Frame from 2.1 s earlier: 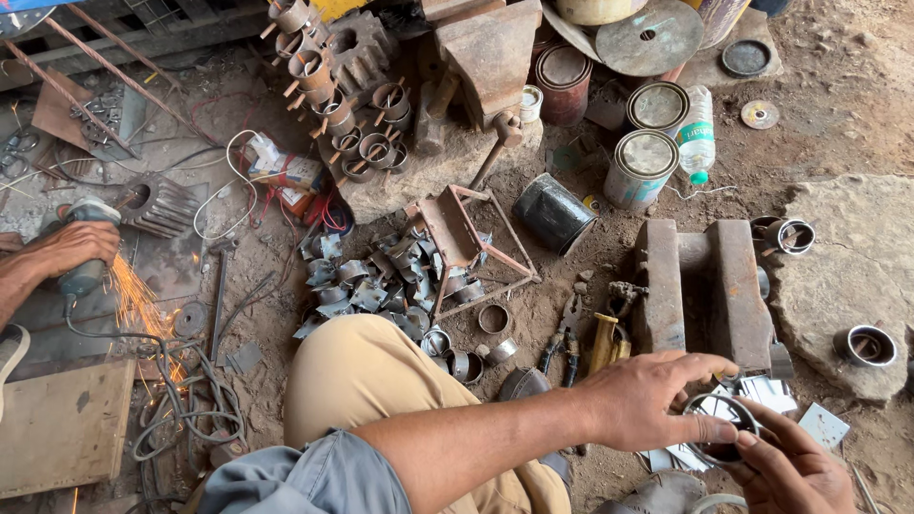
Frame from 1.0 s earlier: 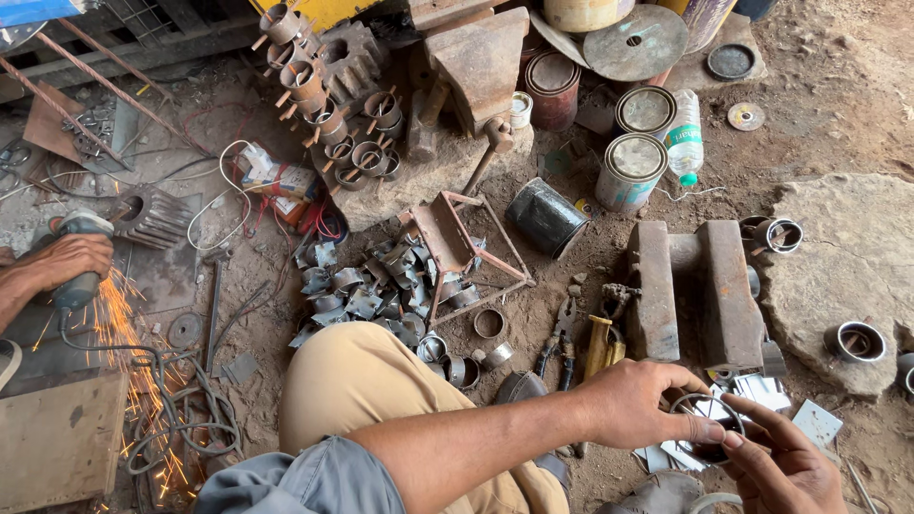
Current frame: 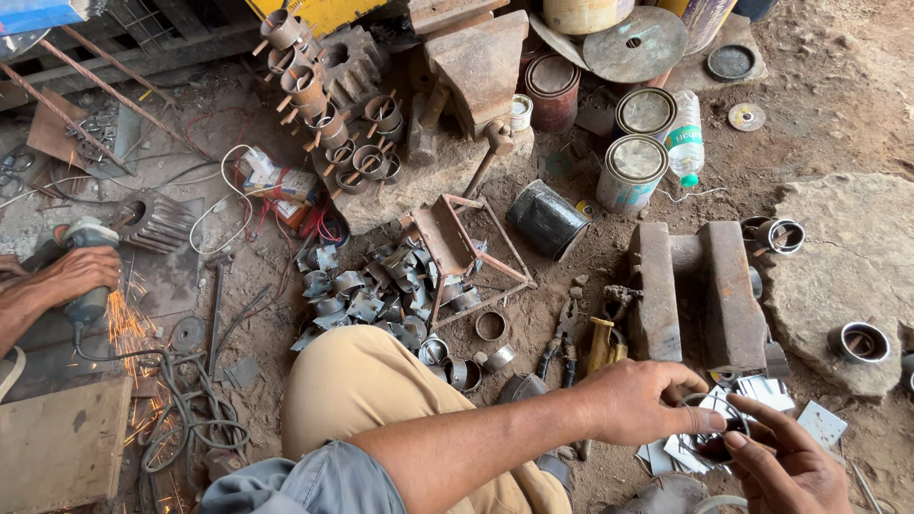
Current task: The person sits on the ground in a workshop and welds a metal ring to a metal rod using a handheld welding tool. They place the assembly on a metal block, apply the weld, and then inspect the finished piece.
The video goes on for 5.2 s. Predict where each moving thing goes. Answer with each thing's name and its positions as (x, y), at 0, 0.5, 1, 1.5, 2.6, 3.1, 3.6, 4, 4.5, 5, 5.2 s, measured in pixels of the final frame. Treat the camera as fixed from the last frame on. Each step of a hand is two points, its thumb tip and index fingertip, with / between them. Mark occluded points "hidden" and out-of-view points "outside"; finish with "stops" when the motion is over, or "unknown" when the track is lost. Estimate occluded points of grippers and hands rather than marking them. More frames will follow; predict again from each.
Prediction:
metal ring with cross rod: (711, 427) (709, 429) (711, 411) (707, 407) (713, 404) (729, 422) (717, 419) (699, 407) (698, 412) (712, 403) (724, 405)
left hand: (719, 427)/(694, 392) (708, 451)/(699, 401) (705, 429)/(707, 393) (703, 413)/(720, 389) (716, 401)/(722, 393) (723, 413)/(734, 376) (702, 386)/(718, 377) (683, 366)/(709, 389) (694, 388)/(707, 395) (695, 370)/(710, 377) (688, 353)/(718, 376)
right hand: (738, 439)/(739, 404) (733, 442)/(734, 405) (737, 440)/(744, 390) (771, 453)/(762, 391) (786, 445)/(762, 394) (786, 436)/(723, 403) (767, 450)/(719, 417) (752, 439)/(744, 405) (753, 439)/(743, 416) (780, 438)/(767, 419) (792, 441)/(777, 422)

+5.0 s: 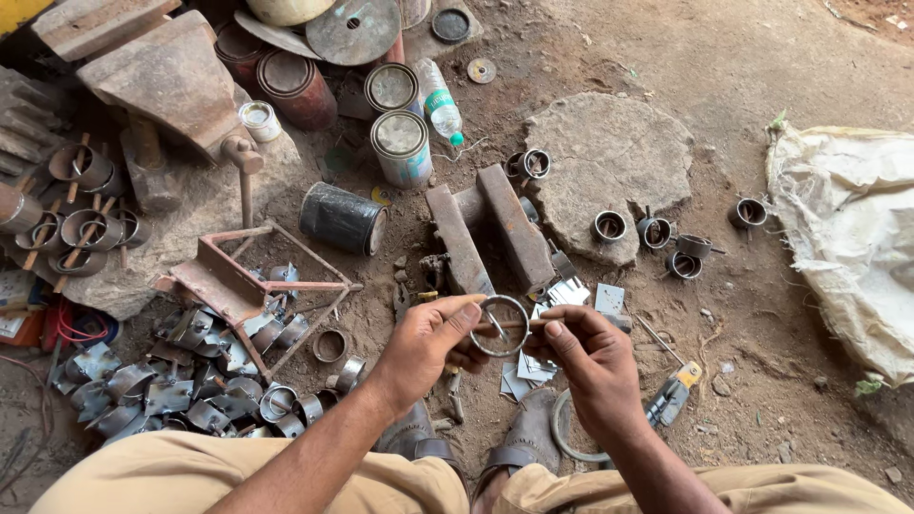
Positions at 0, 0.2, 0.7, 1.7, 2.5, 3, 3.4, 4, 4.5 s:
metal ring with cross rod: (500, 326) (506, 324) (509, 323) (530, 306) (531, 304) (531, 306) (535, 305) stops
right hand: (552, 329)/(542, 318) (559, 327)/(548, 317) (563, 325)/(550, 315) (573, 306)/(569, 303) (576, 305)/(572, 301) (576, 305)/(571, 301) (580, 304)/(575, 304) (581, 305)/(574, 307) (582, 298)/(577, 300)

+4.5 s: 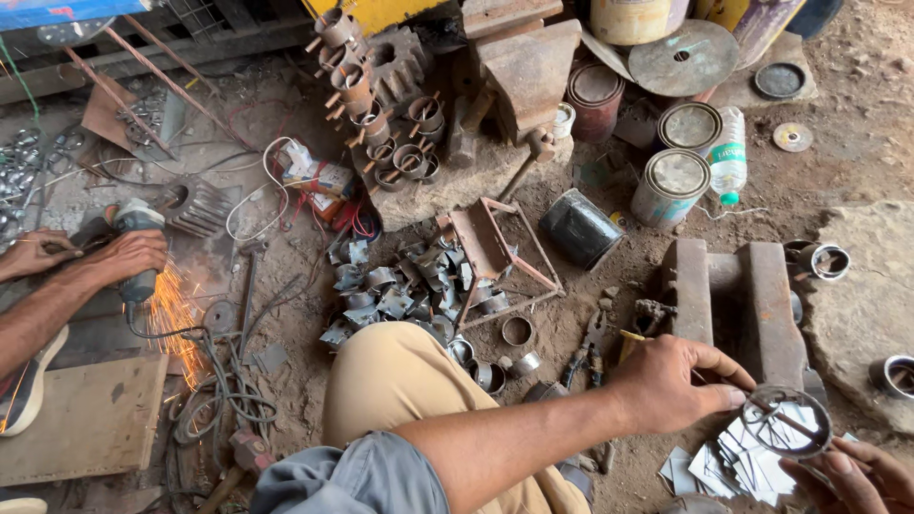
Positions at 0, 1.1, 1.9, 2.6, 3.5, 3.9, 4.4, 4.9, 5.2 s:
metal ring with cross rod: (785, 421) (783, 410) (789, 418) (785, 429) (770, 425) (772, 427) (768, 423) stops
left hand: (740, 401)/(745, 392) (735, 382)/(744, 378) (746, 393)/(747, 381) (735, 416)/(746, 402) (724, 408)/(727, 397) (724, 410)/(729, 399) (721, 407)/(724, 398) (721, 414)/(723, 401) (723, 415)/(723, 400)
right hand: (834, 449)/(821, 446) (834, 436)/(831, 435) (846, 462)/(827, 453) (835, 470)/(824, 450) (822, 458)/(812, 444) (825, 459)/(817, 444) (826, 457)/(815, 441) (831, 453)/(815, 441) (832, 453)/(815, 441)

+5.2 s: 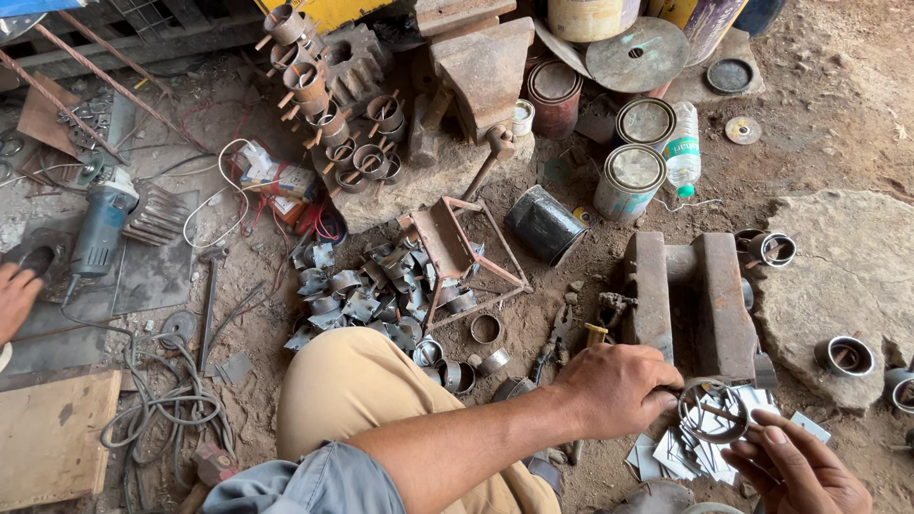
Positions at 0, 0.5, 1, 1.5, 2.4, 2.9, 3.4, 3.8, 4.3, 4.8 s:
metal ring with cross rod: (711, 411) (707, 406) (715, 403) (719, 414) (720, 416) (718, 425) (736, 452) (725, 461) stops
left hand: (672, 404)/(673, 389) (671, 396)/(667, 391) (670, 389)/(679, 378) (688, 390)/(673, 386) (683, 404)/(688, 388) (679, 415)/(686, 398) (689, 454)/(704, 431) (686, 459)/(697, 439) (696, 467)/(697, 438) (698, 457)/(690, 441)
right hand: (775, 433)/(760, 422) (771, 434)/(756, 417) (764, 446)/(760, 427) (780, 445)/(752, 446) (780, 447)/(754, 444) (841, 462)/(763, 447) (782, 478)/(769, 461) (775, 484)/(761, 468) (780, 488)/(763, 472) (768, 479)/(753, 460)

